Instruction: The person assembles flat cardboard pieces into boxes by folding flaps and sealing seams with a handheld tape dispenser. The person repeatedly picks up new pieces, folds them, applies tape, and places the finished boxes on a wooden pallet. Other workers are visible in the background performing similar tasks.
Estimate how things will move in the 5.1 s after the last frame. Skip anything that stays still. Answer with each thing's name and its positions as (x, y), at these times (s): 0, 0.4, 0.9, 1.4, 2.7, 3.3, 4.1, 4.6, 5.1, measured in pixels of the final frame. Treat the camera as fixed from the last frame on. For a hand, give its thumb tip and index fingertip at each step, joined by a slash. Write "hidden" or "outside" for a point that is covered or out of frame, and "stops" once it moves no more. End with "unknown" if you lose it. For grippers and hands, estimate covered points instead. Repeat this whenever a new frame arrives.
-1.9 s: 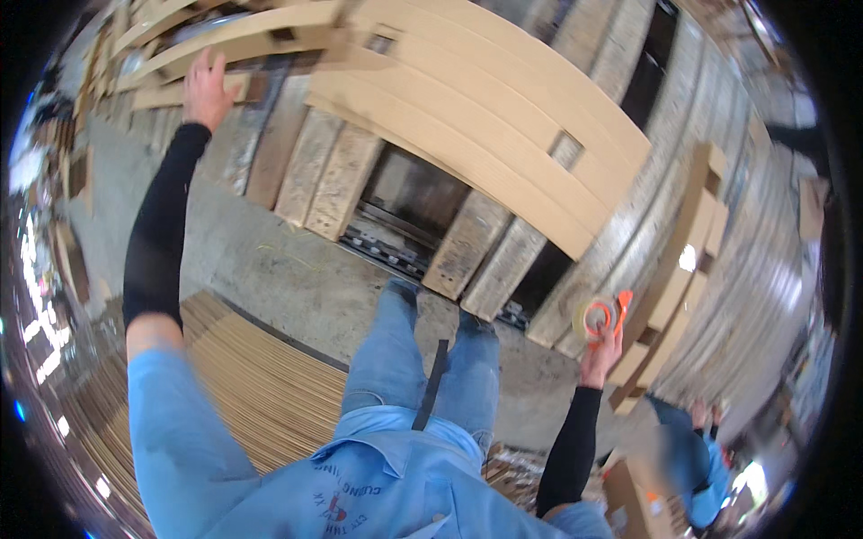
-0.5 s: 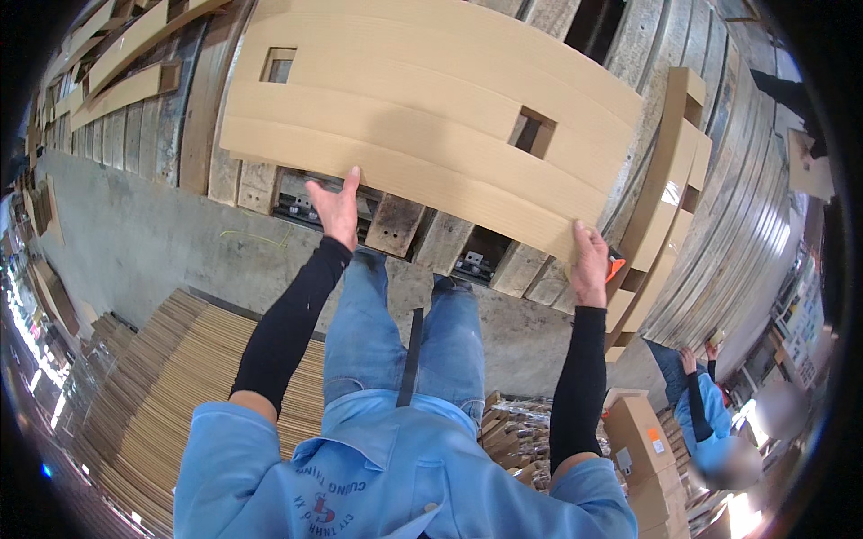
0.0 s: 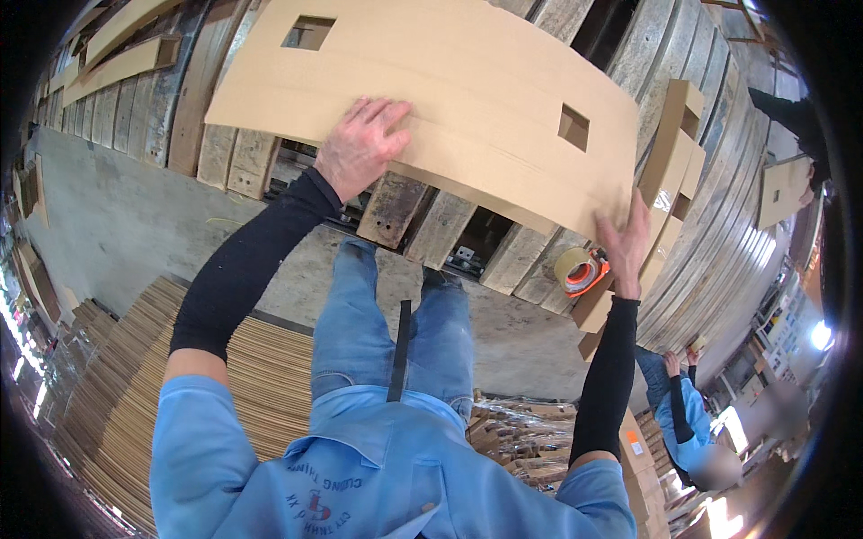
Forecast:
orange tape dispenser: (581, 271) (581, 271) (581, 271) (581, 271) (581, 271) (581, 271) (578, 273) (538, 210) (507, 218)
cardboard box blank with two square holes: (438, 94) (444, 103) (443, 96) (437, 92) (440, 117) (474, 124) (475, 123) (463, 122) (463, 119)
left hand: (381, 144)/(393, 138) (397, 158)/(397, 150) (426, 154)/(433, 131) (421, 135)/(444, 112) (437, 169)/(447, 163) (474, 146)/(481, 119) (470, 144)/(466, 105) (475, 142)/(468, 105) (467, 142)/(466, 107)
right hand: (597, 217)/(631, 190) (531, 198)/(532, 173) (534, 170)/(533, 148) (514, 89)/(525, 40) (492, 166)/(484, 132) (521, 149)/(503, 106) (570, 276)/(575, 267) (554, 146)/(561, 112) (518, 193)/(519, 165)

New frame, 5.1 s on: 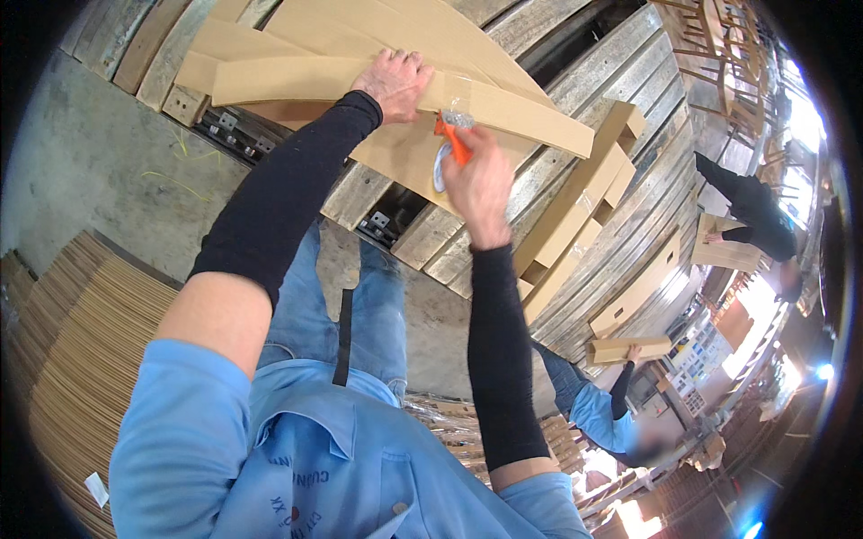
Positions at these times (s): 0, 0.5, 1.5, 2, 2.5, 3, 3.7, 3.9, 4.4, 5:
orange tape dispenser: (452, 151) (463, 147) (452, 156) (453, 139) (468, 308) (471, 319) (498, 270) (510, 259) (545, 261) (556, 276)
cardboard box blank with two square holes: (411, 88) (418, 90) (413, 85) (419, 78) (385, 84) hidden hidden hidden hidden hidden
cardboard box blank with two square holes: (398, 137) (398, 137) (398, 137) (398, 137) (398, 137) (398, 137) (415, 92) (429, 98) (513, 105) (493, 126)
left hand: (409, 108)/(418, 76) (420, 114)/(459, 90) (415, 106)/(424, 71) (452, 108)/(465, 80) (420, 116)/(451, 104) unknown
right hand: (451, 159)/(458, 134) (447, 164)/(460, 140) (432, 175)/(442, 148) (437, 141)/(444, 129) (475, 305)/(491, 277) (474, 313)/(493, 286) (493, 275)/(504, 258) (506, 265)/(518, 249) (542, 262)/(566, 256) (512, 202)/(510, 176)

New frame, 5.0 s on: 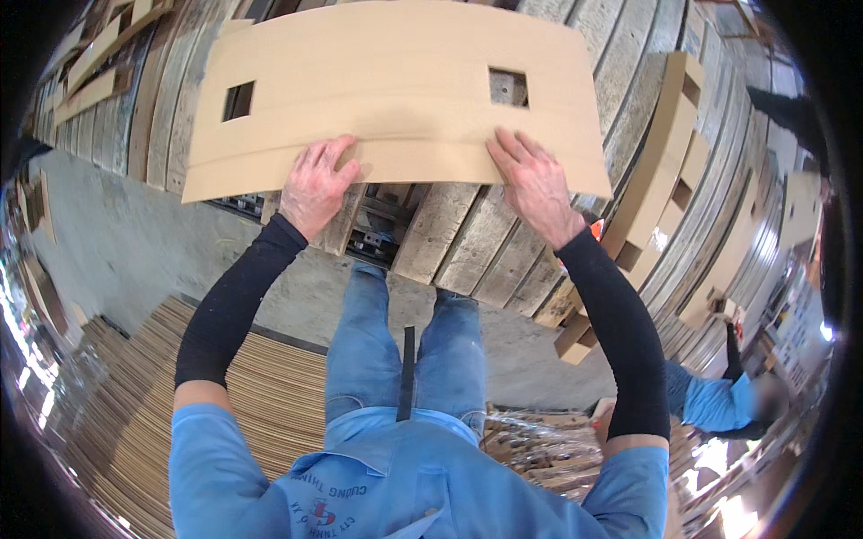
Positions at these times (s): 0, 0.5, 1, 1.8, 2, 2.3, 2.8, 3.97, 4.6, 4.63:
orange tape dispenser: (593, 225) (593, 225) (593, 225) (593, 225) (593, 225) (593, 225) (593, 225) (526, 222) (465, 159) (468, 165)
cardboard box blank with two square holes: (394, 101) (404, 156) (388, 152) (390, 146) (389, 151) (396, 170) (423, 167) (422, 130) stops
left hand: (340, 174)/(346, 168) (372, 198)/(379, 180) (406, 196)/(407, 186) (412, 191)/(405, 176) (411, 198)/(406, 190) (410, 256)/(402, 256) (408, 194)/(406, 173) (423, 154)/(413, 130) stops
right hand: (507, 180)/(494, 150) (512, 219)/(515, 209) (500, 140)/(501, 89) (470, 130)/(474, 124) (462, 156)/(464, 131) (449, 207)/(453, 178) (477, 184)/(484, 153) (543, 235)/(555, 209) (469, 154)/(456, 141) (474, 167)/(461, 147)

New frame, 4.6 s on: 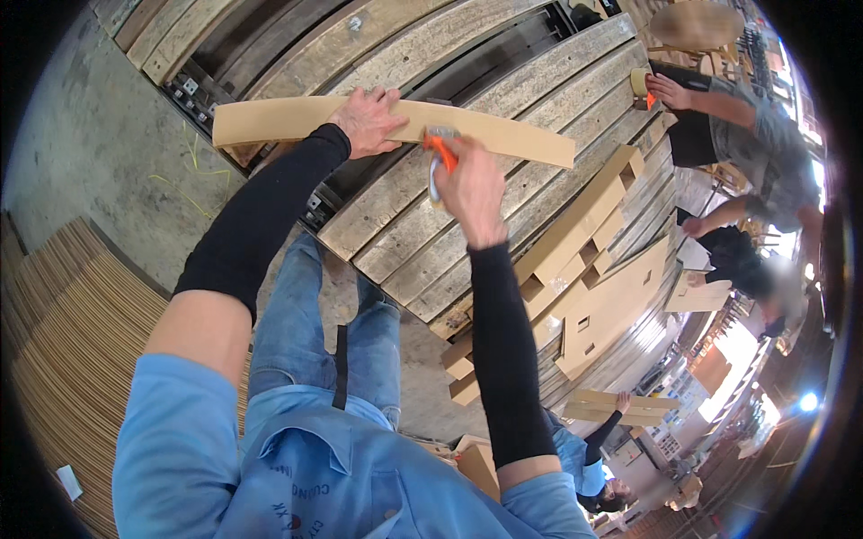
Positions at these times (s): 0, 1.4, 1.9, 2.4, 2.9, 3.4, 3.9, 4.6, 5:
orange tape dispenser: (441, 159) (448, 209) (451, 228) (443, 181) (466, 242) (433, 376) (495, 363) (434, 423) (371, 439)
cardboard box blank with two square holes: (402, 121) (401, 146) (403, 141) (404, 135) (413, 134) (312, 123) outside stops
left hand: (391, 143)/(398, 118) (397, 169)/(407, 139) (399, 168)/(406, 138) (439, 157)/(433, 121) (428, 154)/(435, 132) (313, 134)/(328, 125) (259, 140)/(254, 109) (380, 182)/(370, 154) (415, 346)/(415, 328)
right hand: (445, 162)/(442, 143) (432, 237)/(438, 206) (430, 251)/(438, 221) (427, 196)/(430, 176) (454, 238)/(456, 217) (434, 369)/(443, 349) (475, 347)/(504, 330) (424, 409)/(431, 397) (366, 430)/(366, 428)

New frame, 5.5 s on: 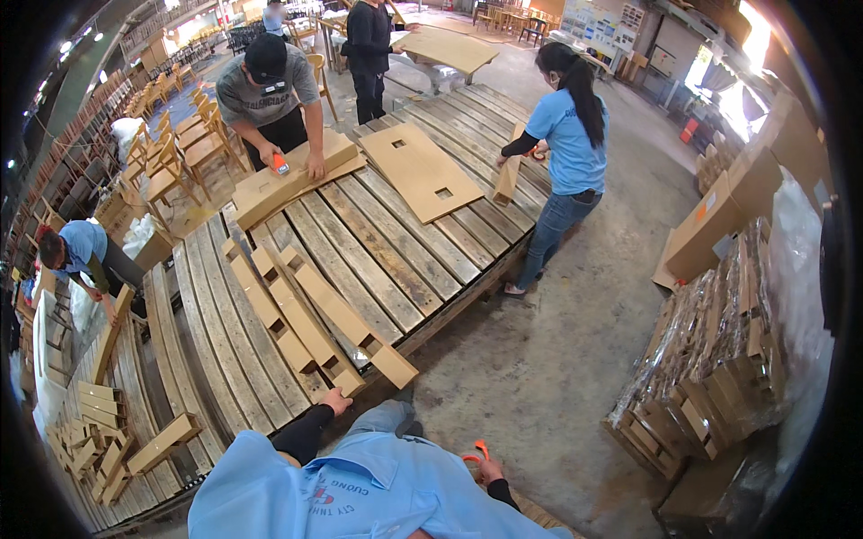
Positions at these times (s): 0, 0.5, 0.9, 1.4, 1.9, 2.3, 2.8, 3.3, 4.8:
orange tape dispenser: (475, 461) (508, 418) (520, 351) (509, 309) (488, 265) (479, 255) (480, 255) (480, 249) hidden
long folded cardboard box: (344, 317) (344, 313) (345, 301) (332, 293) (302, 293) (312, 261) stops
long folded cardboard box: (294, 182) (294, 182) (294, 182) (294, 182) (294, 182) (339, 219) (302, 260) (309, 227) (309, 227)
long folded cardboard box: (510, 164) (510, 164) (510, 164) (510, 164) (510, 164) (510, 164) (510, 164) (428, 212) (279, 253)
left hand: (354, 401)/(343, 392) (404, 386)/(396, 384) (391, 337)/(367, 340) (423, 360)/(409, 346) (365, 355)/(351, 349) (408, 237)/(399, 227) (354, 311)/(344, 309) (427, 219)/(429, 211) (427, 318)/(413, 319)
right hand: (478, 462)/(477, 460) (512, 426)/(512, 423) (529, 363)/(529, 357) (523, 316)/(519, 313) (500, 276)/(494, 273) (490, 267)/(483, 261) (491, 269)/(482, 262) (478, 265)/(470, 261) (411, 228)/(426, 201)

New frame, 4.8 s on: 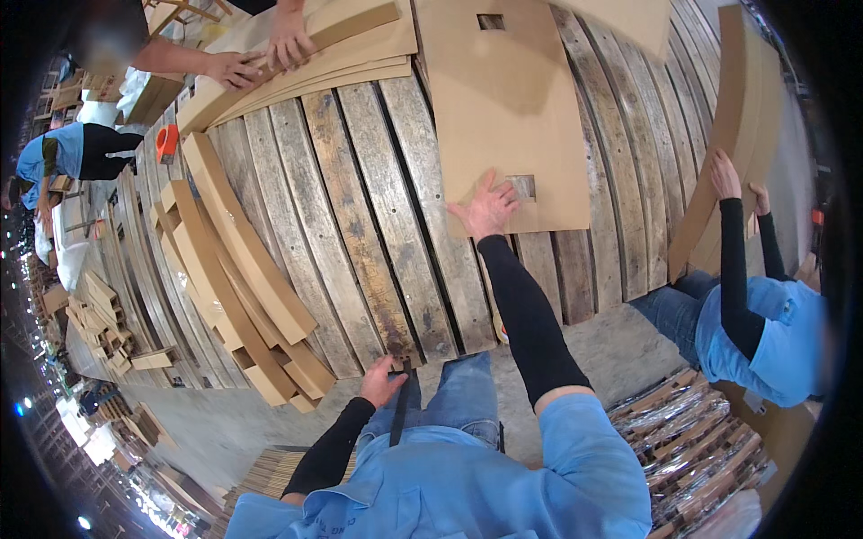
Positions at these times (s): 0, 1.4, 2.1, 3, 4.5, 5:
stack of flat cardboard sheets: hidden (556, 87) (585, 116) (516, 95) (487, 203) (478, 185)
left hand: (401, 377)/(390, 360) (394, 375)/(383, 369) (411, 352)/(400, 344) (440, 104)/(408, 107) (522, 224)/(527, 208) (502, 217)/(494, 211)
right hand: (452, 207)/(499, 171) (570, 159)/(563, 160) (616, 218)/(612, 219) (559, 151)/(570, 145) (616, 266)/(621, 204) (589, 203)/(581, 157)

